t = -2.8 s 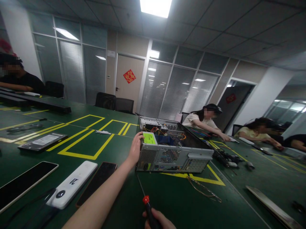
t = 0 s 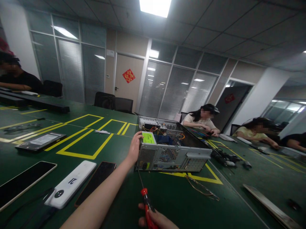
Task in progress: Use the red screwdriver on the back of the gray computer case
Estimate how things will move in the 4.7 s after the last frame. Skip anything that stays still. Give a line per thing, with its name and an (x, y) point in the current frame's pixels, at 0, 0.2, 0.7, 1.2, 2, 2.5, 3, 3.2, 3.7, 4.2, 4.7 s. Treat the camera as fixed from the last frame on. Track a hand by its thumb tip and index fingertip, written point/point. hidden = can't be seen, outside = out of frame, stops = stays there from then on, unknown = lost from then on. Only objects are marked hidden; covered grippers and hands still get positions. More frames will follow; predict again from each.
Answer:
red and black screwdriver: (146, 200) (137, 203) (138, 202) (138, 201) (145, 201) (146, 200) stops
right hand: (151, 209)/(139, 208) (150, 223)/(135, 206) unknown

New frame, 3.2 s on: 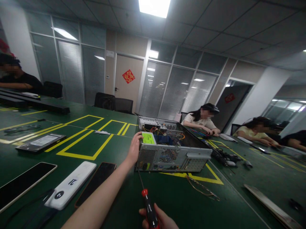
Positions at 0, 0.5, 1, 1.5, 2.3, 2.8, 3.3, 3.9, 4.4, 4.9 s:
red and black screwdriver: (147, 200) (147, 201) (148, 200) (148, 200) (148, 200) (147, 200) (145, 200) (154, 188) (152, 187) (157, 182)
right hand: (147, 198)/(138, 212) (147, 198)/(141, 214) (147, 200)/(146, 212) (147, 205)/(147, 213) (149, 201)/(146, 212) (149, 200)/(143, 209) (146, 201)/(140, 210) (161, 194)/(148, 197) (160, 193)/(149, 191) (157, 202)/(156, 178)

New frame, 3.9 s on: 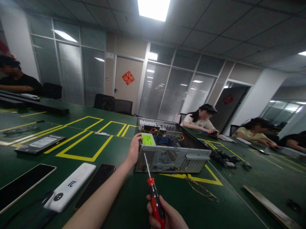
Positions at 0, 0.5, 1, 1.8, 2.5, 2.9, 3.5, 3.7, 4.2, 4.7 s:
red and black screwdriver: (153, 190) (151, 188) (156, 183) (159, 177) (158, 179) (158, 180) (176, 179) (180, 178) (178, 178) (175, 180)
right hand: (160, 195)/(147, 198) (160, 195)/(149, 193) (157, 204)/(156, 179) (165, 193)/(169, 177) (164, 194)/(165, 176) (159, 194)/(157, 179) (180, 191)/(178, 181) (185, 188)/(184, 180) (183, 188)/(183, 180) (185, 191)/(181, 176)

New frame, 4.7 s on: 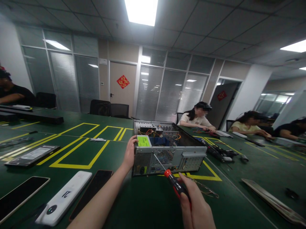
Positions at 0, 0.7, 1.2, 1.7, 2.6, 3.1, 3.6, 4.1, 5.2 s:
red and black screwdriver: (172, 179) (167, 182) (166, 177) (172, 175) (170, 180) (170, 179) (171, 181) (159, 181) (156, 183)
right hand: (182, 190)/(178, 174) (171, 197)/(174, 177) (169, 197)/(171, 180) (178, 191)/(180, 174) (177, 189)/(180, 170) (177, 191)/(177, 173) (176, 198)/(174, 187) (167, 197)/(161, 186) (162, 187)/(155, 193)

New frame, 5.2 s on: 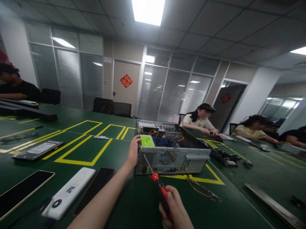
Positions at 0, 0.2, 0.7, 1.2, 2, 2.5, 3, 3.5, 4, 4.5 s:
red and black screwdriver: (158, 184) (152, 187) (154, 187) (155, 188) (156, 186) (154, 185) (165, 189) (164, 189) (165, 190) (167, 188)
right hand: (165, 188)/(157, 193) (159, 192)/(151, 213) (159, 194)/(154, 209) (158, 191)/(154, 203) (162, 188)/(158, 201) (160, 187)/(151, 193) (170, 190)/(161, 196) (168, 190)/(159, 196) (168, 188)/(162, 202) (172, 188)/(160, 190)

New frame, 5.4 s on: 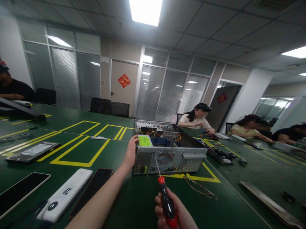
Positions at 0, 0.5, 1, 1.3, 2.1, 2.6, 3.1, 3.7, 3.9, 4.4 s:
right hand: (162, 185)/(158, 196) (170, 189)/(166, 202) (173, 186)/(167, 198) (167, 187)/(155, 188) (172, 187)/(164, 195) (172, 187)/(162, 192) (167, 185)/(163, 196) (174, 185)/(168, 195) (165, 185)/(164, 195) (173, 184)/(168, 195)

